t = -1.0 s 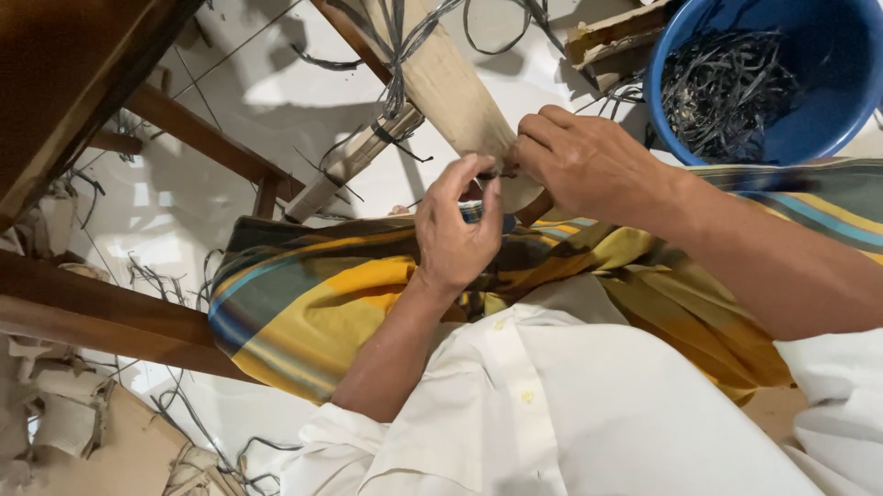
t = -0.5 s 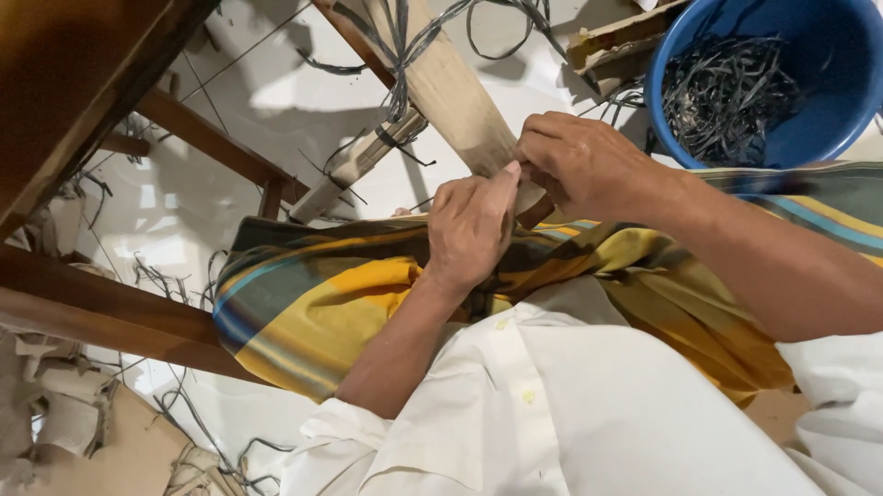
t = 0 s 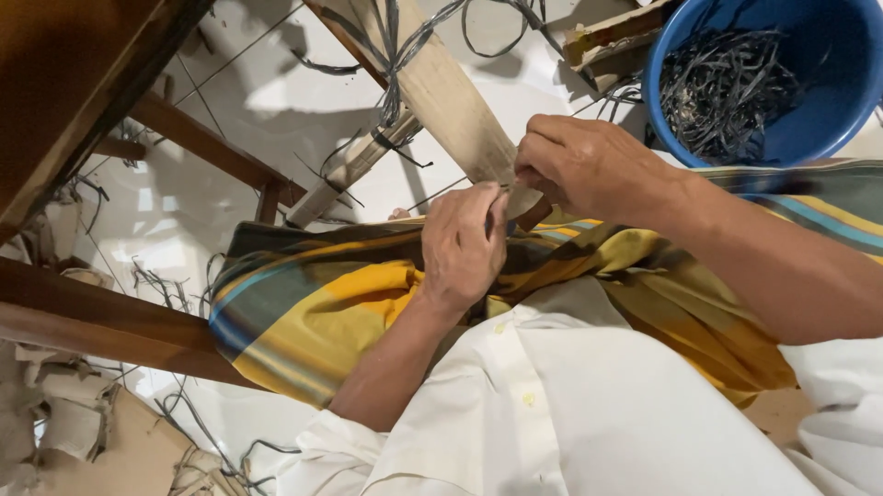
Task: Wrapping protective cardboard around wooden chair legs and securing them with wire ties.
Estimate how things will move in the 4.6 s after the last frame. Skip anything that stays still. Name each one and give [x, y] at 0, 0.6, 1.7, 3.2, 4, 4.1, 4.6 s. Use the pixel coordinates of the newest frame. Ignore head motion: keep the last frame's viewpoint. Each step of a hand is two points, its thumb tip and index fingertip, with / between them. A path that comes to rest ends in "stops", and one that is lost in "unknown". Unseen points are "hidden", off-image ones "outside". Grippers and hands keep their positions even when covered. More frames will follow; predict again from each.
wooden chair with cardboard-wrapped leg: [210, 146] [210, 146] [210, 146] [187, 168] [180, 188] [176, 193] [183, 184]
black wire tie: [510, 185] [508, 184] [497, 201] [517, 191] [520, 180] [522, 179] [522, 156]
left hand: [506, 198]/[496, 178] [481, 205]/[474, 193] [484, 217]/[477, 219] [483, 165]/[453, 138] [174, 343]/[104, 368] [173, 348]/[92, 387] [199, 328]/[177, 333]
right hand: [520, 175]/[536, 168] [529, 159]/[549, 168] [499, 206]/[500, 219] [505, 212]/[506, 161] [515, 217]/[515, 173] [515, 219]/[514, 178] [479, 199]/[505, 149]

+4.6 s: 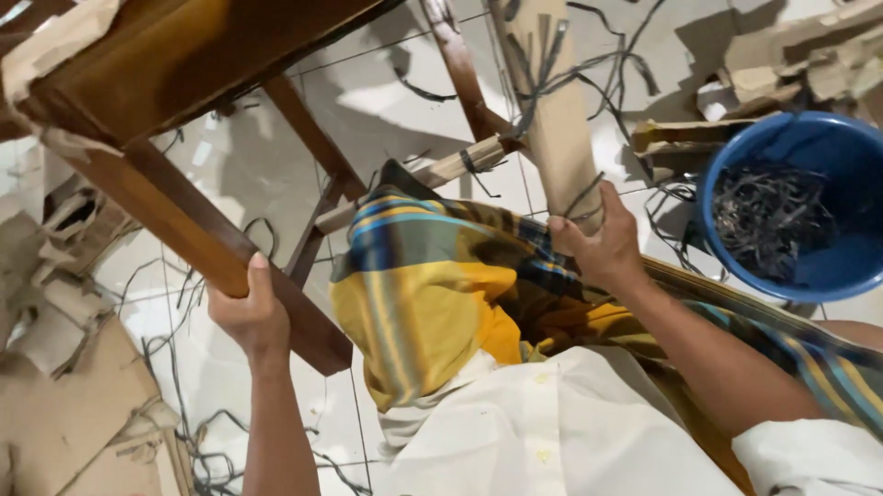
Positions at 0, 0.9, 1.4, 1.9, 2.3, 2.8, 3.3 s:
wooden chair with cardboard-wrapped leg: [306, 127] [338, 121] [338, 127] [336, 129] [336, 110] [362, 95] [344, 93]
black wire tie: [582, 204] [634, 134] [633, 117] [646, 108] [651, 106] [638, 110] [595, 155]
left hand: [264, 254]/[242, 253] [318, 220]/[284, 214] [285, 224]/[275, 211] [321, 227]/[312, 212] [362, 234]/[338, 239] [433, 293]/[391, 315] [408, 302]/[421, 312]
right hand: [546, 220]/[579, 186] [599, 146]/[617, 131] [600, 136]/[622, 126] [617, 123]/[630, 105] [628, 124]/[652, 98] [633, 129]/[640, 98] [732, 64]/[744, 32]

